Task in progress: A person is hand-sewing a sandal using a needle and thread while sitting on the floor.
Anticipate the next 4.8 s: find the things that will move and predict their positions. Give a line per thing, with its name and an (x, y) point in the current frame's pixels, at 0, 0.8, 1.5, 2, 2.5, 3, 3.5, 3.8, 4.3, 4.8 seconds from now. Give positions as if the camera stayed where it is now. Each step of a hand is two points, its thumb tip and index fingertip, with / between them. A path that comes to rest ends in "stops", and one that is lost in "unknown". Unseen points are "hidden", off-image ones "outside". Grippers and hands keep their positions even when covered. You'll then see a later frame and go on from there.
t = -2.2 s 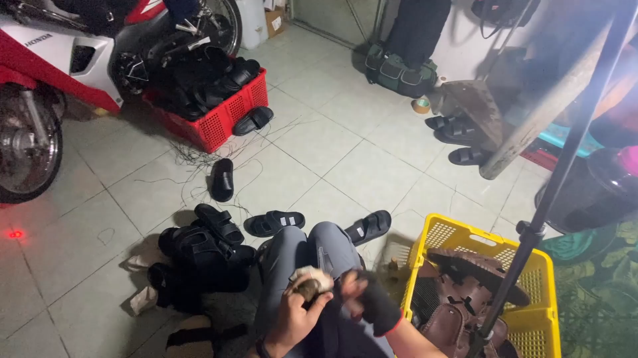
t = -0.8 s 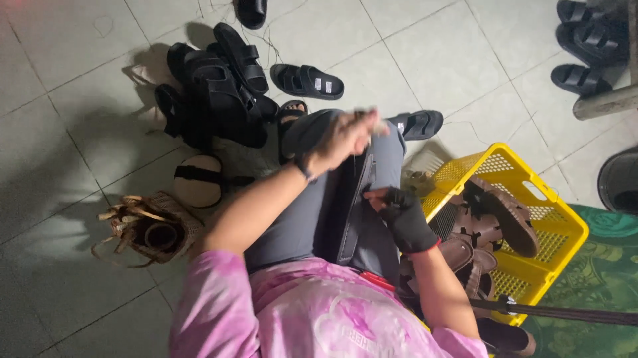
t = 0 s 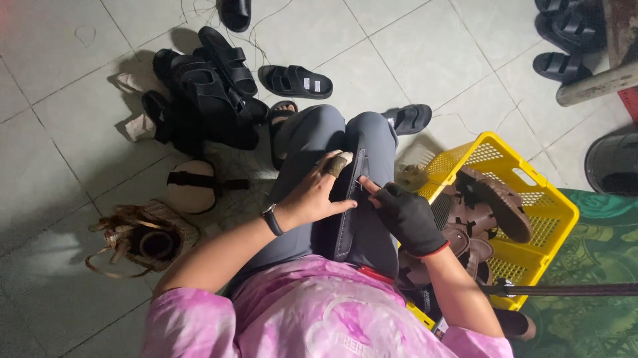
black sandal: (346, 204) (344, 199) (352, 188) (356, 184) (356, 180) (360, 181) (359, 188) (352, 189) (348, 187) (357, 181)
sewing awl needle: (361, 186) (362, 187) (364, 188) (363, 184) (368, 190) (372, 191) (370, 184) (369, 179) stops
left hand: (356, 206)/(350, 154) (359, 203)/(360, 161) (350, 201)/(352, 200) (356, 185)/(353, 175) (352, 193)/(346, 196) (358, 193)/(350, 198) (362, 206)/(347, 184) (350, 193)/(332, 195) (362, 81)/(374, 102) (364, 199)/(366, 144)
right hand: (372, 201)/(364, 180) (366, 199)/(362, 174) (364, 198)/(370, 177) (376, 208)/(373, 186) (377, 203)/(373, 194) (379, 204)/(379, 192) (508, 174)/(499, 162) (369, 204)/(374, 169) (360, 185)/(359, 179) (377, 199)/(375, 173)

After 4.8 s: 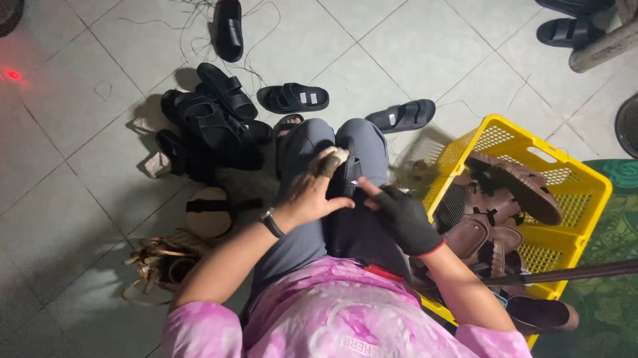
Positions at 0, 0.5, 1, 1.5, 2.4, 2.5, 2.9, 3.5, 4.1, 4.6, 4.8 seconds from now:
sewing awl needle: (357, 184) (353, 185) (352, 182) (352, 180) (365, 207) (361, 192) (368, 192) (377, 193) (360, 181) (353, 175) (353, 175)
left hand: (355, 207)/(346, 154) (351, 208)/(341, 161) (347, 203)/(348, 159) (347, 201)/(329, 187) (343, 194)/(338, 202) (345, 198)/(343, 201) (350, 211)/(341, 193) (340, 131)/(358, 143) (306, 138)/(305, 126) (347, 200)/(342, 144) (348, 201)/(347, 141)
right hand: (367, 206)/(360, 180) (363, 200)/(359, 187) (368, 198)/(361, 183) (361, 195)/(363, 185) (381, 220)/(374, 209) (375, 206)/(369, 195) (514, 147)/(503, 135) (366, 197)/(361, 194) (369, 200)/(364, 173) (369, 189)/(356, 172) (374, 193)/(361, 176)

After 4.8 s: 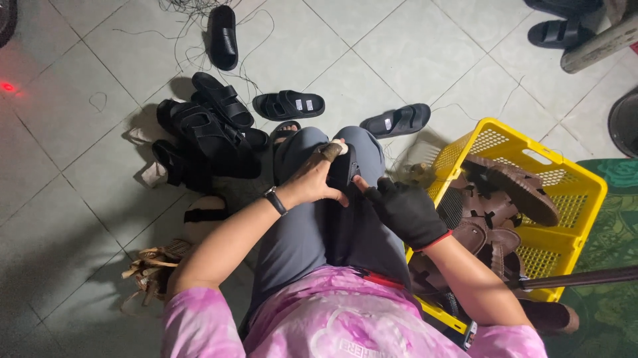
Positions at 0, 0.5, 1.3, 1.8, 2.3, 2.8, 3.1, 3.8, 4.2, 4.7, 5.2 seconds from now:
black sandal: (341, 194) (341, 201) (343, 204) (344, 200) (343, 203) (343, 204) (344, 200) (342, 200) (340, 199) (342, 207) (340, 202)
sewing awl needle: (353, 181) (353, 179) (356, 188) (358, 194) (358, 173) (354, 180) (352, 183) (348, 191) (359, 185) hidden hidden
left hand: (348, 207)/(346, 147) (347, 200)/(329, 183) (358, 194)/(351, 172) (346, 204)/(341, 208) (338, 197)/(321, 201) (336, 90)/(350, 112) (321, 130)/(308, 104) (338, 223)/(342, 184) (347, 221)/(350, 175) (223, 168)/(216, 148) (346, 215)/(342, 151)
right hand: (374, 199)/(361, 182) (359, 197)/(366, 189) (382, 213)/(372, 194) (369, 208)/(365, 198) (355, 202)/(357, 172) (356, 193)/(352, 188) (361, 187)/(363, 182) (339, 211)/(339, 189) (346, 208)/(352, 195) (389, 215)/(386, 191) (365, 210)/(350, 191)

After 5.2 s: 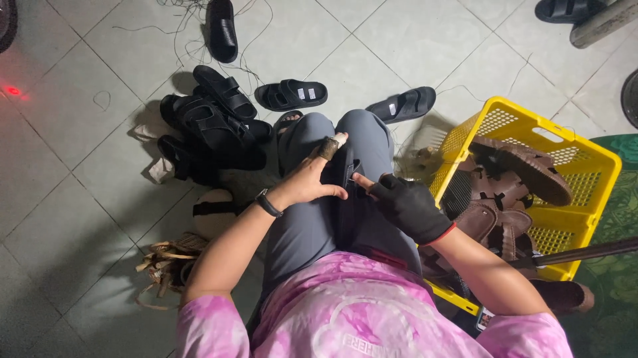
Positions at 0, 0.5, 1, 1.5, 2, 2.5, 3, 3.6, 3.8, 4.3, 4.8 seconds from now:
sewing awl needle: hidden hidden hidden hidden (365, 177) (356, 176) (357, 179) (358, 183) (358, 183) (369, 182) (380, 182)
left hand: (352, 199)/(345, 135) (355, 197)/(351, 134) (357, 196)/(352, 134) (361, 198)/(358, 136) (353, 200)/(345, 182) (336, 178)/(334, 167) (334, 213)/(329, 206) (333, 196)/(334, 202) (337, 196)/(337, 198) (337, 204)/(315, 182) (324, 126)/(342, 136)
right hand: (370, 193)/(355, 175) (375, 192)/(363, 177) (376, 196)/(370, 181) (378, 192)/(369, 171) (366, 188)/(367, 160) (376, 197)/(361, 174) (365, 216)/(352, 197) (371, 193)/(366, 183) (373, 200)/(368, 187) (404, 166)/(398, 159) (362, 191)/(360, 185)

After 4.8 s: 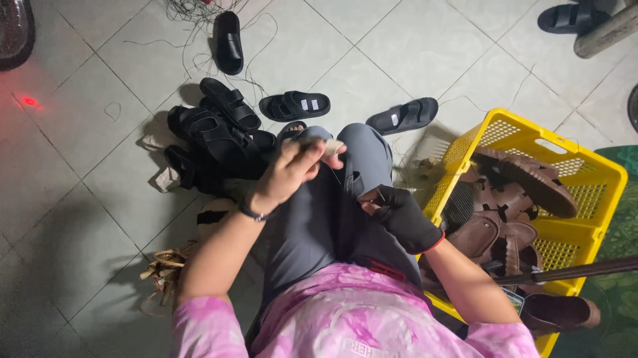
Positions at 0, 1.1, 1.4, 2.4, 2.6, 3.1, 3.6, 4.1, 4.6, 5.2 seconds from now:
sewing awl needle: (380, 195) hidden hidden (364, 182) (364, 182) (364, 183) (364, 183) hidden hidden hidden
left hand: (322, 142)/(340, 151) (350, 205)/(346, 146) (347, 203)/(345, 146) (358, 203)/(353, 150) (363, 205)/(357, 151) (358, 205)/(354, 153) (350, 202)/(336, 192) (343, 180)/(340, 164) (374, 201)/(367, 153) (366, 202)/(359, 153)
right hand: (361, 203)/(360, 198) (370, 196)/(360, 185) (373, 196)/(357, 177) (365, 196)/(363, 177) (373, 202)/(369, 180) (375, 199)/(359, 178) (374, 197)/(373, 182) (382, 204)/(364, 180) (377, 222)/(367, 210) (367, 222)/(371, 226)

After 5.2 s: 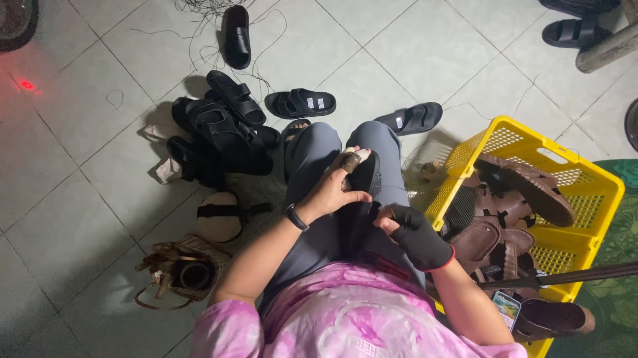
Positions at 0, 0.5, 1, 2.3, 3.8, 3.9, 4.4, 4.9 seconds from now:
black sandal: (363, 194) (358, 200) (355, 201) (350, 201) (365, 194) (364, 195) (362, 200) (359, 202)
sewing awl needle: hidden (372, 200) hidden hidden hidden hidden (379, 184) (372, 183)
left hand: (374, 200)/(369, 151) (362, 199)/(349, 165) (270, 139)/(275, 142) (341, 190)/(325, 178) (375, 215)/(376, 166) (372, 213)/(374, 164) (361, 200)/(354, 190) (361, 193)/(355, 174)
right hand: (375, 219)/(380, 223) (373, 207)/(372, 206) (537, 161)/(541, 147) (362, 184)/(358, 178) (401, 210)/(390, 193) (394, 208)/(387, 193) (393, 200)/(390, 179) (388, 196)/(382, 185)

